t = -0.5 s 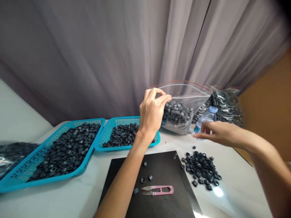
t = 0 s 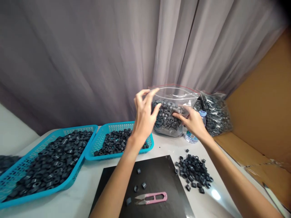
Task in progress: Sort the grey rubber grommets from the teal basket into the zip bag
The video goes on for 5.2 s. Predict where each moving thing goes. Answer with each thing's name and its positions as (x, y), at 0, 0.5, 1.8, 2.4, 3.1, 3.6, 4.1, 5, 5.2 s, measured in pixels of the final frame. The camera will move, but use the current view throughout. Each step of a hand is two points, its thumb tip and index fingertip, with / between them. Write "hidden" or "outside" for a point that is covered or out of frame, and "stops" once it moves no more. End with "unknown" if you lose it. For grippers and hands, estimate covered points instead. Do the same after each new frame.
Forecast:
left hand: (158, 105)/(158, 93) (141, 126)/(137, 125) (140, 151)/(132, 141) (133, 139)/(132, 143) (129, 134)/(133, 135) (130, 131)/(139, 132) (129, 131)/(139, 130) (132, 134)/(141, 132) (132, 135)/(141, 132)
right hand: (174, 112)/(178, 106) (174, 101)/(177, 100) (136, 153)/(139, 140) (146, 141)/(147, 144) (146, 138)/(146, 138) (146, 132)/(144, 136) (145, 131)/(146, 137) (142, 135)/(146, 139) (142, 135)/(146, 138)

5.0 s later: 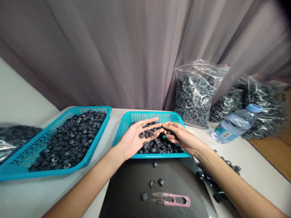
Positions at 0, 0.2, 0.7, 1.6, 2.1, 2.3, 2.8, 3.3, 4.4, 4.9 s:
handful of grey rubber grommets: (148, 133) (147, 133) (148, 133) (150, 134) (151, 135) (152, 136) (152, 138) (150, 135) (153, 135) (153, 138)
handful of grey rubber grommets: (170, 132) (169, 132) (170, 130) (171, 130) (173, 128) (175, 126) (170, 134) (178, 131) (188, 128) (186, 131)
left hand: (149, 121)/(158, 119) (149, 121)/(158, 119) (153, 130)/(156, 127) (150, 118)/(163, 124) (157, 134)/(165, 125) (155, 137)/(164, 127) (156, 140)/(164, 128) (155, 137)/(162, 130) (162, 131)/(164, 136) (161, 132)/(165, 141)
right hand: (162, 123)/(164, 128) (162, 124)/(165, 128) (164, 120)/(162, 127) (168, 114)/(163, 125) (164, 120)/(169, 127) (161, 124)/(162, 131) (159, 136)/(158, 138) (164, 137)/(162, 138) (170, 136)/(162, 128) (168, 140)/(161, 134)

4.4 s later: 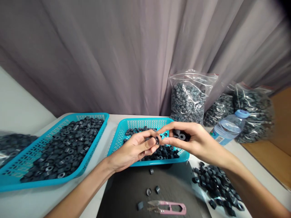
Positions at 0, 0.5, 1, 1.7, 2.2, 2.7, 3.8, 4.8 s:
handful of grey rubber grommets: (149, 142) (149, 145) (148, 143) (163, 87) (171, 58) hidden hidden hidden
handful of grey rubber grommets: (180, 135) (179, 138) (178, 129) hidden hidden hidden hidden hidden
left hand: (157, 138)/(160, 142) (156, 139)/(160, 148) (153, 128)/(161, 144) (165, 109)/(159, 122) (181, 54)/(179, 61) (200, 63)/(196, 63) (205, 64)/(203, 67) (146, 147)/(144, 132)
right hand: (165, 143)/(157, 136) (162, 147)/(155, 141) (165, 132)/(164, 134) unknown

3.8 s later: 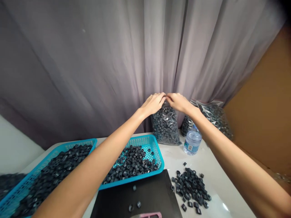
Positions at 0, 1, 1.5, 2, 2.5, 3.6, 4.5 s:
handful of grey rubber grommets: hidden hidden (129, 156) (127, 162) (127, 160) (128, 156) (128, 156)
left hand: (165, 98)/(167, 98) (134, 168)/(132, 153) (135, 155)/(134, 154) (135, 152)/(132, 159) (132, 151)/(133, 153) (128, 149)/(135, 149) (130, 150)/(135, 150)
right hand: (166, 98)/(165, 99) (131, 162)/(132, 156) (139, 153)/(141, 154) (137, 153)/(143, 154) (141, 147)/(139, 151) (135, 147)/(140, 144) (135, 149)/(140, 151)

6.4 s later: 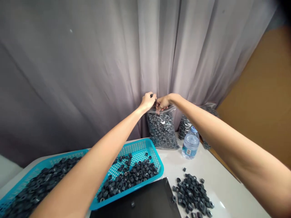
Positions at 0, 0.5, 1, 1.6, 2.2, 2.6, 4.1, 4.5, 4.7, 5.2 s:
handful of grey rubber grommets: (151, 96) (157, 104) hidden hidden hidden hidden hidden hidden hidden hidden
left hand: (158, 95)/(156, 95) (163, 105)/(161, 105) unknown
right hand: (153, 103)/(153, 104) (155, 101)/(155, 101) (158, 109)/(158, 109) (168, 102)/(165, 103) outside outside (144, 185)/(142, 176) (146, 180)/(143, 176) (147, 178)/(142, 176) (144, 184)/(139, 174)

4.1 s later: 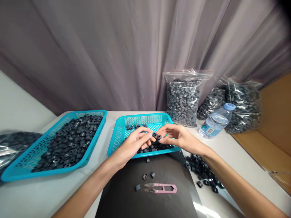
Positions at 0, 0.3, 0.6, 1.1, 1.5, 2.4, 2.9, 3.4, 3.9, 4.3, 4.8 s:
few grey rubber grommets: (148, 139) (148, 139) (150, 139) (146, 139) (143, 138) (144, 142) (181, 52) hidden hidden hidden hidden
left hand: (155, 133)/(154, 136) (145, 128)/(155, 134) (148, 135)/(155, 134) (156, 138)/(154, 139) (152, 136)/(152, 141) (150, 134)/(151, 138) (187, 55)/(184, 60) (194, 73)/(190, 73) (191, 71)/(183, 77) (188, 73)/(188, 67) (136, 128)/(137, 124)
right hand: (160, 142)/(157, 136) (161, 139)/(158, 136) (162, 138)/(156, 135) (159, 142)/(154, 133) (161, 138)/(158, 132) (166, 126)/(163, 127) (161, 134)/(158, 133) (159, 133)/(157, 131) (161, 132)/(161, 134) (162, 132)/(163, 137) (162, 133)/(162, 138)

